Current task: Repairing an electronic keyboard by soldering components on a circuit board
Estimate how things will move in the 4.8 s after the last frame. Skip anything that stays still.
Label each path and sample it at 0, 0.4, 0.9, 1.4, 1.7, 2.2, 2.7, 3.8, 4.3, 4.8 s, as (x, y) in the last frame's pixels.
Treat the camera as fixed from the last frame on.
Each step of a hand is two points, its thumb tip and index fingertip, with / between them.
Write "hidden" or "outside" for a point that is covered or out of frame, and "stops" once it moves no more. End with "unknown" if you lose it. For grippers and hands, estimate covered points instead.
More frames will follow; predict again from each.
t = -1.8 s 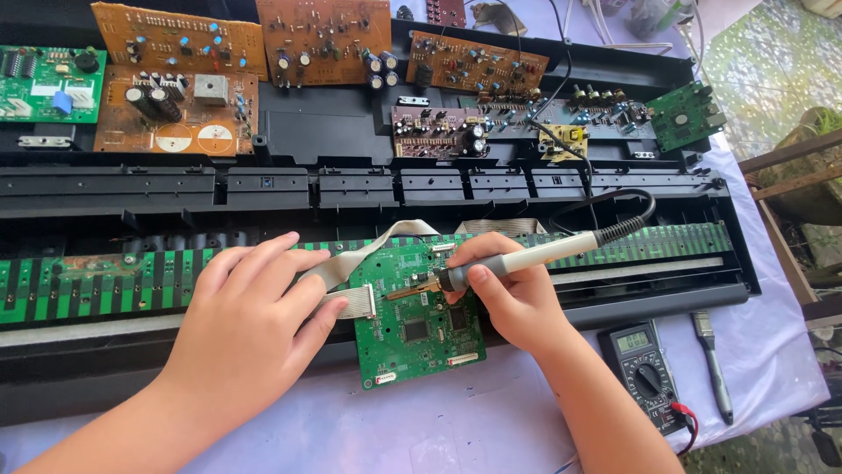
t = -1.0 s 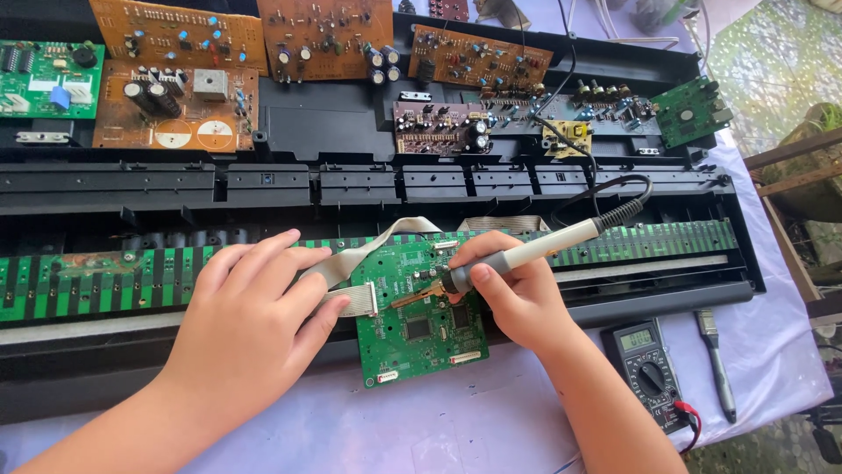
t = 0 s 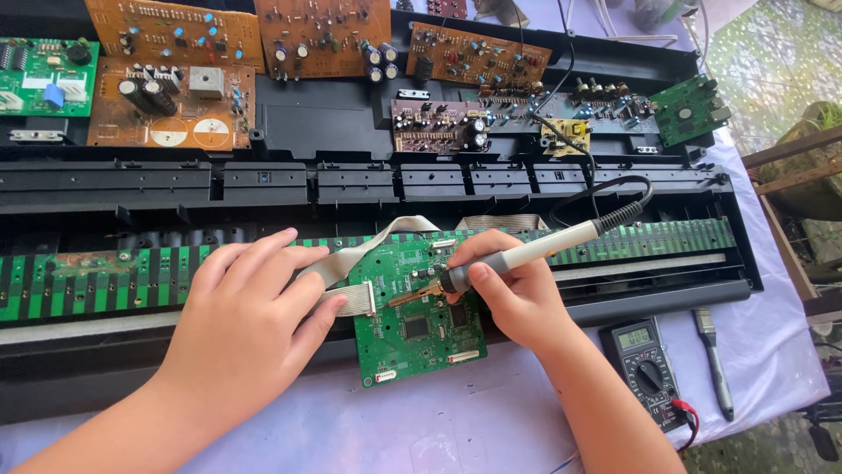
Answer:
grey and white soldering iron: (510, 258) (508, 258) (508, 257) (507, 255) (509, 256) (509, 254) (511, 254) (516, 289) (518, 320) (530, 306)
right hand: (472, 266)/(455, 265) (470, 266)/(453, 265) (471, 265)/(454, 262) (473, 264)/(454, 261) (471, 264)/(454, 260) (473, 262)/(455, 259) (478, 262)/(458, 256) (468, 295)/(452, 275) (468, 325)/(451, 301) (483, 315)/(460, 303)

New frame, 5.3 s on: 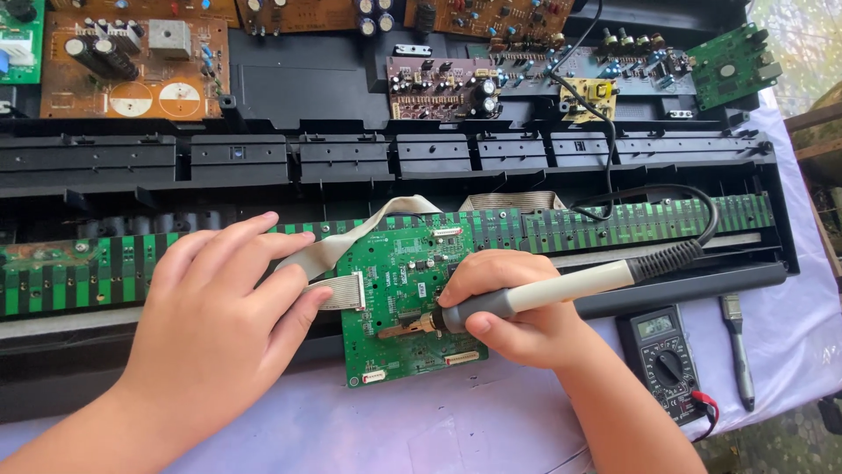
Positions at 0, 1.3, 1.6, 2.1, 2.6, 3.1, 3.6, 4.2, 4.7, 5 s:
grey and white soldering iron: (524, 298) (524, 280) (525, 278) (525, 279) (524, 282) (523, 282) (524, 279) (527, 283) (514, 296) (515, 294)
right hand: (473, 318)/(448, 302) (473, 299)/(452, 287) (477, 292)/(455, 280) (476, 295)/(455, 281) (475, 300)/(453, 286) (473, 301)/(453, 285) (476, 298)/(454, 281) (482, 303)/(457, 289) (460, 327)/(441, 321) (463, 324)/(444, 317)

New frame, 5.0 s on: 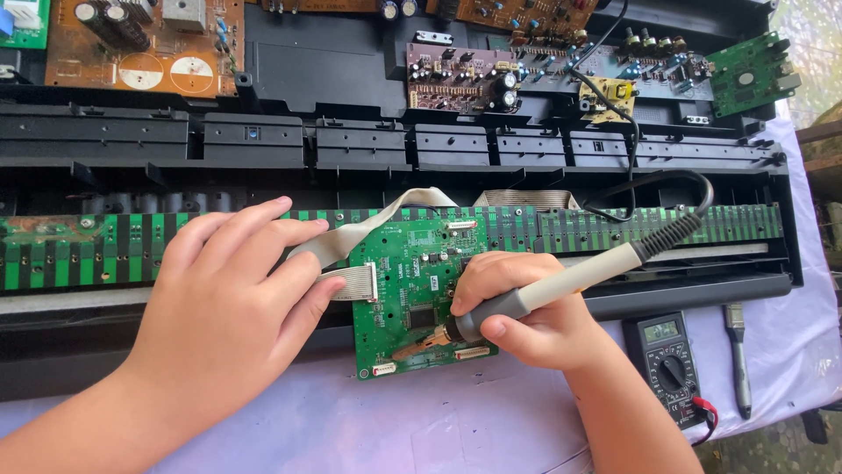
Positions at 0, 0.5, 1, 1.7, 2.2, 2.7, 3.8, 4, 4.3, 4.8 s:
grey and white soldering iron: (538, 294) (538, 289) (533, 295) (534, 291) (538, 285) (536, 285) (553, 333) (552, 332) (551, 344) (575, 355)
right hand: (485, 322)/(461, 313) (485, 315)/(464, 309) (480, 322)/(459, 313) (484, 316)/(458, 305) (486, 313)/(462, 300) (484, 309)/(462, 302) (486, 355)/(469, 344) (491, 351)/(470, 337) (485, 361)/(466, 347) (505, 358)/(484, 351)

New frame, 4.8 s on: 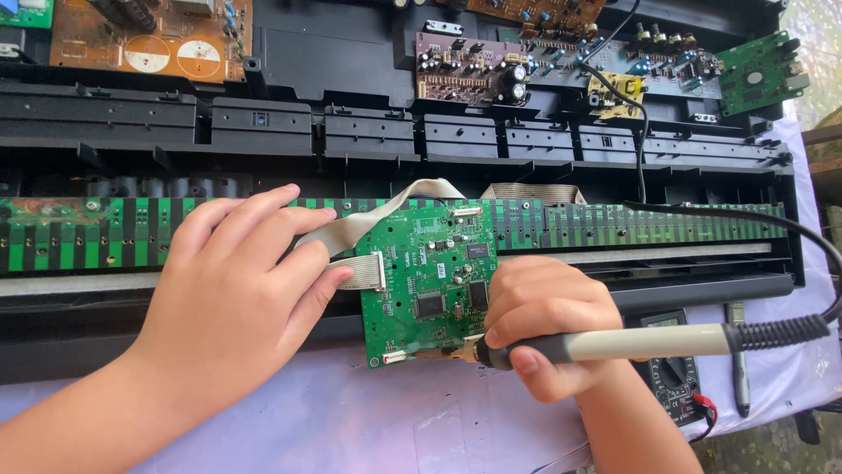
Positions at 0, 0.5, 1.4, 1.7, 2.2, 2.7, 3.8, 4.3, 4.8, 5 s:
grey and white soldering iron: (585, 346) (607, 259) (601, 273) (598, 267) (598, 267) (594, 271) (592, 272) (595, 270) (607, 256) (604, 249)
right hand: (515, 348)/(492, 342) (554, 268)/(528, 272) (544, 272)/(521, 276) (541, 274)/(520, 283) (542, 273)/(520, 284) (534, 279)/(515, 288) (534, 281)/(516, 293) (536, 280)/(521, 292) (553, 267)/(537, 280) (549, 262)/(534, 279)

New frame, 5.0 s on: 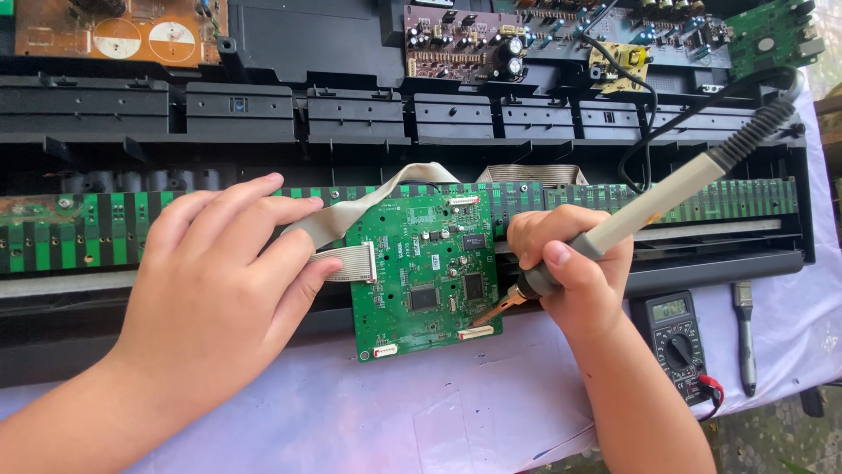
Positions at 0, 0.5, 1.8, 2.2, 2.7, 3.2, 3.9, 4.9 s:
grey and white soldering iron: (608, 233) (614, 222) (629, 244) (671, 258) (673, 398) (664, 418) (696, 395) (670, 191)
right hand: (548, 248)/(533, 265) (557, 236)/(549, 256) (568, 260)/(552, 273) (605, 270)/(579, 276) (613, 375)/(581, 356) (599, 389)/(570, 363) (650, 360)/(616, 347) (602, 203)/(574, 240)

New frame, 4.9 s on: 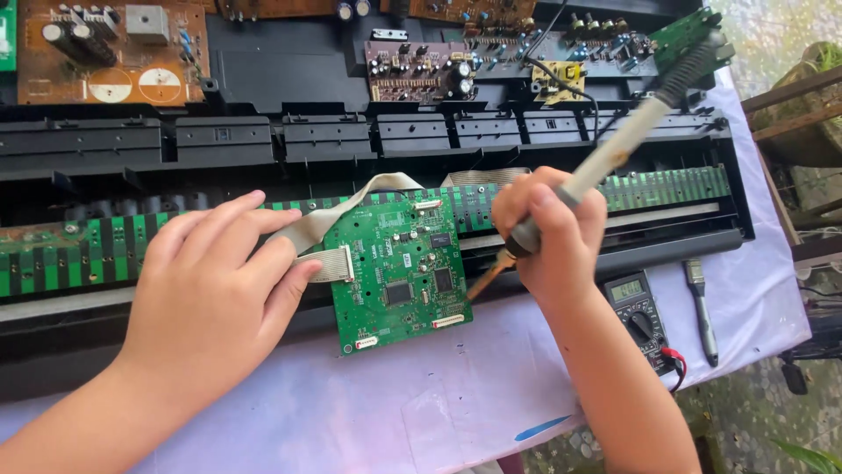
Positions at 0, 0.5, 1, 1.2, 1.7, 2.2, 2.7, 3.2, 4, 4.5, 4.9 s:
grey and white soldering iron: (587, 176) (541, 196) (539, 198) (542, 195) (546, 195) (541, 201) (548, 198) (553, 194) (553, 194) (553, 193) (545, 199)
right hand: (534, 191)/(520, 225) (500, 205)/(489, 236) (495, 207)/(488, 238) (499, 201)/(496, 235) (506, 201)/(498, 232) (497, 205)/(491, 238) (504, 202)/(499, 236) (511, 199)/(505, 231) (507, 199)/(504, 230) (509, 197)/(503, 229) (499, 204)/(497, 234)

